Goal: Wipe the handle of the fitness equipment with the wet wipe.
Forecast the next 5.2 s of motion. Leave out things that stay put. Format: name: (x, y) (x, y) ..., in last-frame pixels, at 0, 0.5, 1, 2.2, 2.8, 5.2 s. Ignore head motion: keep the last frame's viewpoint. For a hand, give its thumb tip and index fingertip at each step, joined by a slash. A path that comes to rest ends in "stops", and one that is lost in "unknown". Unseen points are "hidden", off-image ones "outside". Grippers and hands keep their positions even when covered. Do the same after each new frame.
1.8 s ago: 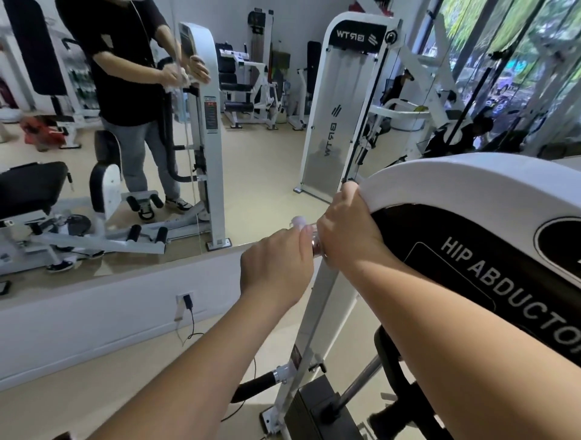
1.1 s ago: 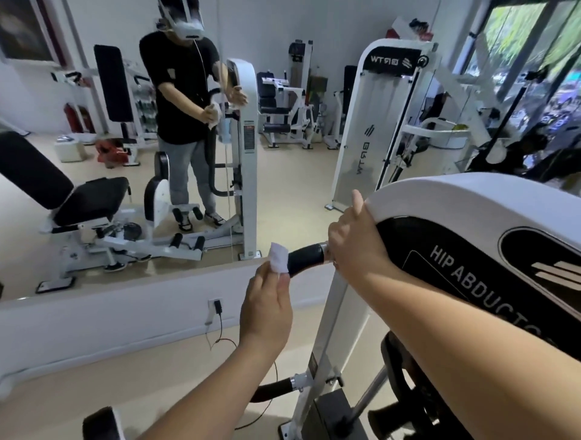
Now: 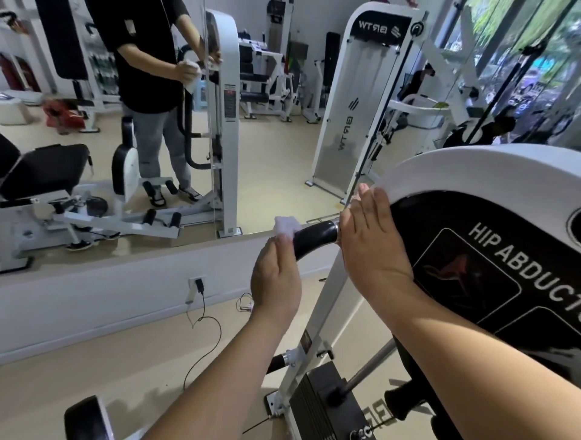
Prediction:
white wet wipe: (286, 228) (277, 245) (277, 237) (276, 242) (292, 220) (277, 311)
left hand: (276, 230)/(300, 240) (266, 241)/(288, 247) (272, 247)/(287, 247) (281, 254)/(289, 261) (294, 222)/(301, 238) (264, 325)/(258, 325)
right hand: (348, 230)/(353, 201) (347, 231)/(350, 200) (350, 229)/(351, 202) (353, 232)/(352, 203) (354, 233)/(351, 206) (257, 326)/(253, 319)

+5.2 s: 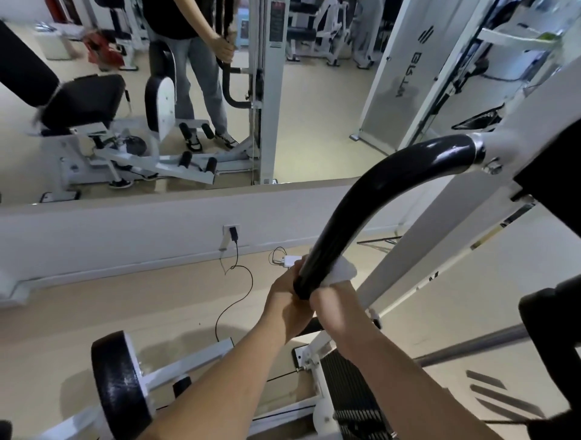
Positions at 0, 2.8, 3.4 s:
white wet wipe: (338, 270) (308, 253) (311, 289)
left hand: (311, 284)/(305, 283) (320, 283)/(320, 276) (289, 332)/(269, 286)
right hand: (309, 286)/(304, 276) (296, 292)/(306, 254) (299, 316)/(288, 285)

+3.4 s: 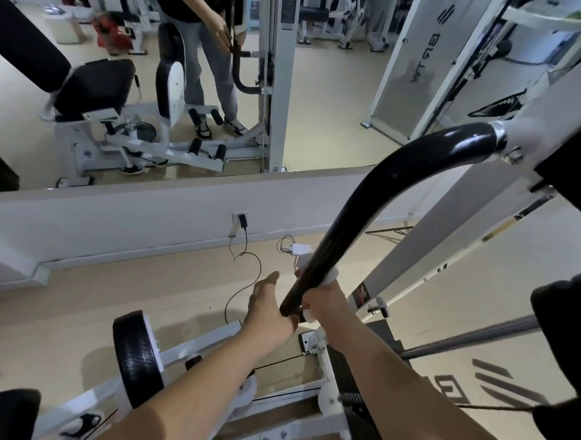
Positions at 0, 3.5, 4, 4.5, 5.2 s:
white wet wipe: (321, 276) (298, 256) (302, 253) (279, 322) (299, 264)
left hand: (299, 316)/(280, 273) (305, 245)/(327, 250) (299, 260)/(320, 265) (268, 303)/(279, 319) (295, 312)/(294, 293)

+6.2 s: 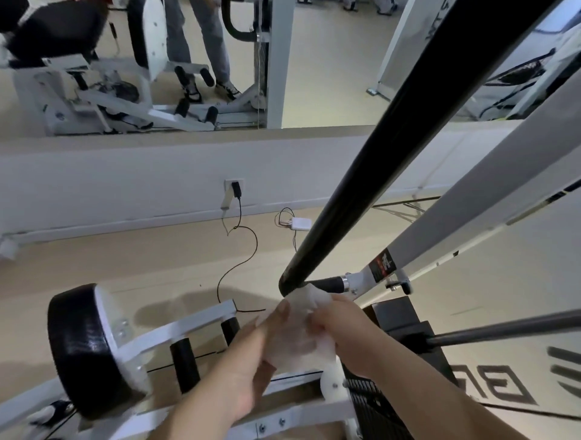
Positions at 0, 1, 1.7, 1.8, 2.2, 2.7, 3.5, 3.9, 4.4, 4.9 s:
white wet wipe: (296, 331) (315, 215) (312, 226) (305, 235) (301, 242) (311, 219) (307, 278) (290, 250) (288, 268) (266, 342)
left hand: (298, 302)/(304, 310) (306, 229)/(332, 228) (297, 236)/(326, 236) (289, 239)/(321, 242) (285, 242)/(317, 253) (295, 226)/(328, 235) (281, 254)/(309, 255) (280, 261)/(305, 266) (276, 260)/(301, 274) (265, 316)/(268, 309)
right hand: (310, 312)/(303, 307) (313, 299)/(318, 279) (317, 297)/(322, 282) (314, 298)/(320, 281) (313, 297)/(321, 282) (308, 296)/(318, 278) (311, 296)/(322, 279) (311, 297)/(321, 279) (310, 297)/(320, 280) (303, 285)/(300, 310)

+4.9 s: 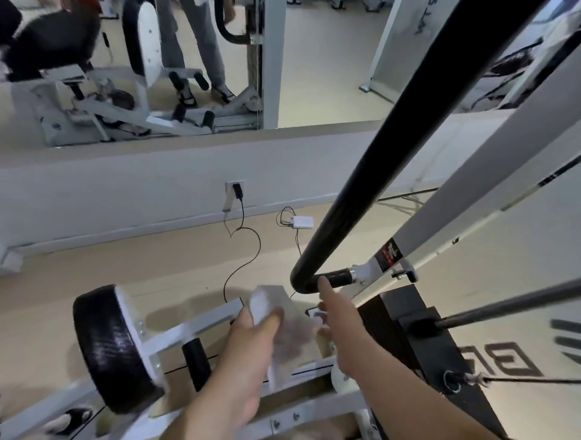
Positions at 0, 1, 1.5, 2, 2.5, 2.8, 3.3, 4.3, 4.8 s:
white wet wipe: (285, 331) (312, 288) (326, 267) (305, 276) (289, 298) (270, 314) (349, 300) (337, 280) (332, 271)
left hand: (282, 307)/(284, 300) (263, 331)/(263, 313) (264, 327)/(266, 313) (275, 320)/(277, 300) (262, 328)/(268, 314) (272, 338)/(275, 343) (304, 330)/(309, 320) (294, 342)/(305, 334) (360, 310)/(359, 263)

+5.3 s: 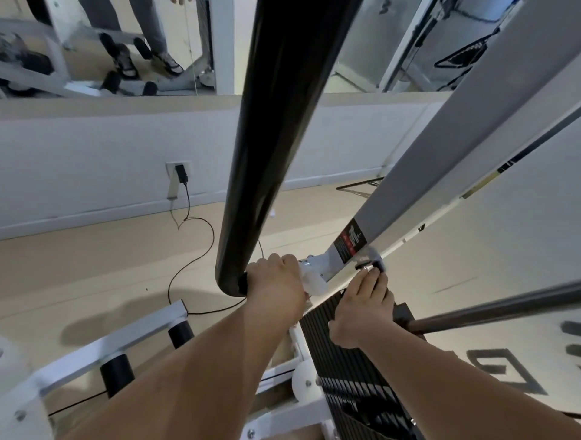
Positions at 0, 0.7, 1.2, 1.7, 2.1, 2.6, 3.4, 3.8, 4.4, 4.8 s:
white wet wipe: (311, 279) (305, 250) (304, 247) (307, 251) (262, 365) (292, 288) (282, 280) (276, 276) (318, 258) (319, 264)
left hand: (302, 290)/(281, 262) (297, 269)/(304, 246) (293, 265)/(298, 246) (295, 266)/(293, 252) (253, 342)/(258, 368) (297, 294)/(298, 273) unknown
right hand: (334, 318)/(368, 267) (343, 308)/(363, 269) (335, 306)/(360, 270) (331, 305)/(359, 271) stops

